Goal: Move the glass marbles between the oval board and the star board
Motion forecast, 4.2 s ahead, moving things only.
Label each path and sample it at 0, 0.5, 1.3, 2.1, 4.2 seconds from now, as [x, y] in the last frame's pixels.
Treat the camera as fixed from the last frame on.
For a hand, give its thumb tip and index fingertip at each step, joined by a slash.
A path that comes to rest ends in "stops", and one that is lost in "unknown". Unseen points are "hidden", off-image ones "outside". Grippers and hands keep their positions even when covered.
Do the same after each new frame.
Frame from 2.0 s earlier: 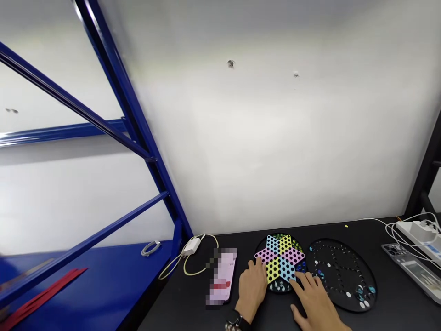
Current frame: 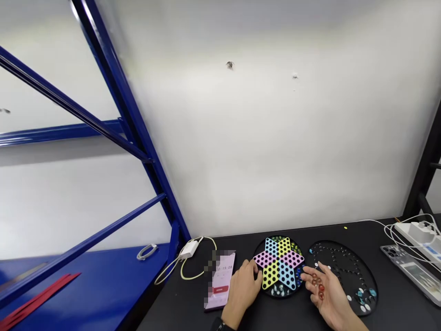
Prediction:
handful of red marbles: [318, 285] [309, 286] [340, 259] stops
handful of white marbles: [278, 291] [278, 291] [278, 291] hidden [311, 307]
left hand: [255, 272]/[256, 274] [301, 292]/[300, 277] [262, 286]/[262, 268] [258, 266]/[258, 265] [259, 278]/[258, 283]
right hand: [313, 262]/[306, 266] [305, 263]/[304, 270] [297, 278]/[294, 262] [277, 328]/[278, 300] [302, 283]/[301, 294]

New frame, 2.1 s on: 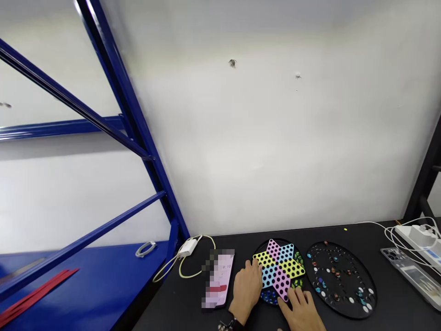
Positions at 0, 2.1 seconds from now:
left hand: [257, 267]/[257, 265] [257, 279]/[257, 283]
right hand: [275, 330]/[276, 301] [301, 285]/[300, 296]

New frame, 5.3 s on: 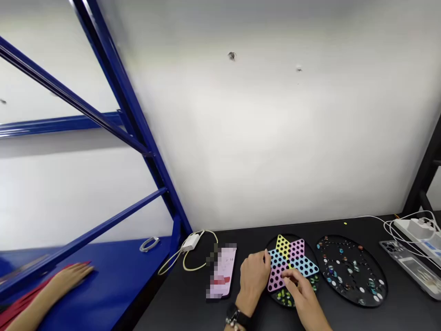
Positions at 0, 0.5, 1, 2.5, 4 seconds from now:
handful of dark blue marbles: hidden hidden [331, 268] hidden [333, 278]
left hand: [263, 254]/[264, 268] [292, 271]/[294, 280] [311, 320]/[310, 303] [289, 301]/[287, 276] unknown
right hand: [284, 280]/[280, 282] [296, 266]/[282, 274] [322, 244]/[325, 262] [314, 255]/[320, 269] [275, 318]/[276, 303]

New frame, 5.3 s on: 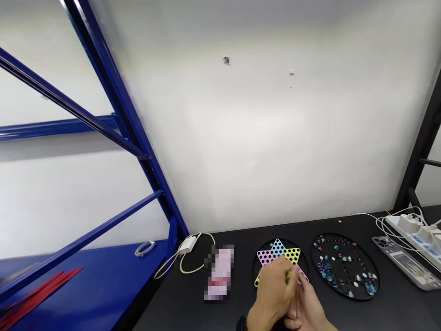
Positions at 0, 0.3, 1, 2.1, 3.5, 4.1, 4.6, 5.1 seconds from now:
handful of yellow-green marbles: [287, 277] [316, 281] [335, 273] stops
handful of green marbles: [265, 291] [265, 291] [265, 291] hidden [255, 269] [254, 269] [285, 274] [320, 280]
left hand: [290, 264]/[288, 280] [311, 294]/[307, 271] [255, 283]/[260, 278] [257, 264]/[258, 271] [258, 260]/[258, 276] [260, 256]/[260, 278] [318, 286]/[315, 298] [315, 289]/[319, 281]
right hand: [291, 267]/[282, 290] [306, 260]/[310, 273] [301, 285]/[297, 269] [292, 310]/[286, 295] [294, 309]/[288, 298] [296, 287]/[294, 287] unknown

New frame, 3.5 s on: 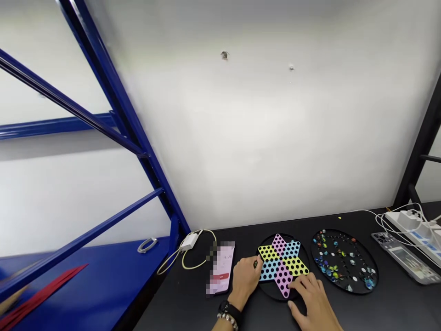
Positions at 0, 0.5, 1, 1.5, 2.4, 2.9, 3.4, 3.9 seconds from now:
multicolored star checkers board: [283, 263] [283, 263] [283, 263] [283, 263] [283, 263] [280, 254] stops
handful of green marbles: [256, 264] [254, 263] [285, 269] [319, 275] [324, 257] hidden hidden hidden
left hand: [258, 255]/[259, 271] [260, 252]/[261, 273] [317, 280]/[314, 291] [315, 283]/[319, 275] [318, 264]/[323, 263] [281, 294]/[285, 294] [281, 290]/[284, 293] [280, 290]/[283, 293]
right hand: [294, 302]/[288, 292] [296, 281]/[294, 281] unknown

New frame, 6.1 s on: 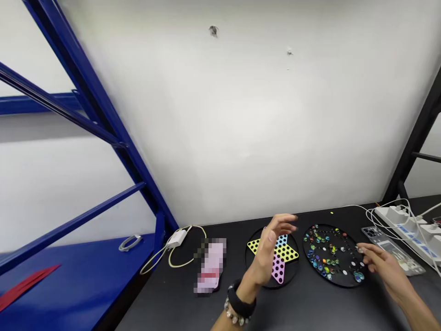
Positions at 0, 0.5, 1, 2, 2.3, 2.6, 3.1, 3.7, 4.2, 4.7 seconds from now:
small bunch of light blue marbles: hidden hidden [355, 243] [331, 230] [320, 242] [323, 241] [331, 239] [325, 247] [330, 242] [324, 243]
left hand: [271, 234]/[292, 226] [256, 245]/[259, 246] [255, 247]/[260, 247] [257, 249]/[261, 253] stops
right hand: [360, 248]/[356, 248] [356, 257]/[357, 258] [350, 240]/[364, 254] [328, 220]/[325, 229] [316, 241]/[317, 244] [312, 241]/[317, 244] [323, 224]/[320, 233] [319, 236]/[320, 247] [325, 237]/[323, 238] [317, 237]/[319, 240]

